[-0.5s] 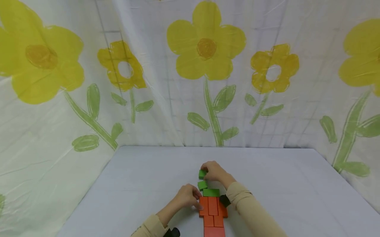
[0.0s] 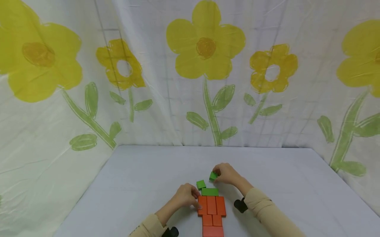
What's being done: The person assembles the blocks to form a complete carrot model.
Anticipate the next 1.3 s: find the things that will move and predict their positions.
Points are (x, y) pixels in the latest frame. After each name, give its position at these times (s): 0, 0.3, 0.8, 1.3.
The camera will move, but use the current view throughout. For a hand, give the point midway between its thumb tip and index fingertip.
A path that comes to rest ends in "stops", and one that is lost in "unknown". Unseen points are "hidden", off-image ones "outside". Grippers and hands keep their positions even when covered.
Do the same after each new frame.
small green square block: (213, 177) (220, 181) (219, 184) (218, 184)
right hand: (212, 178) (218, 183) (217, 187) (216, 187)

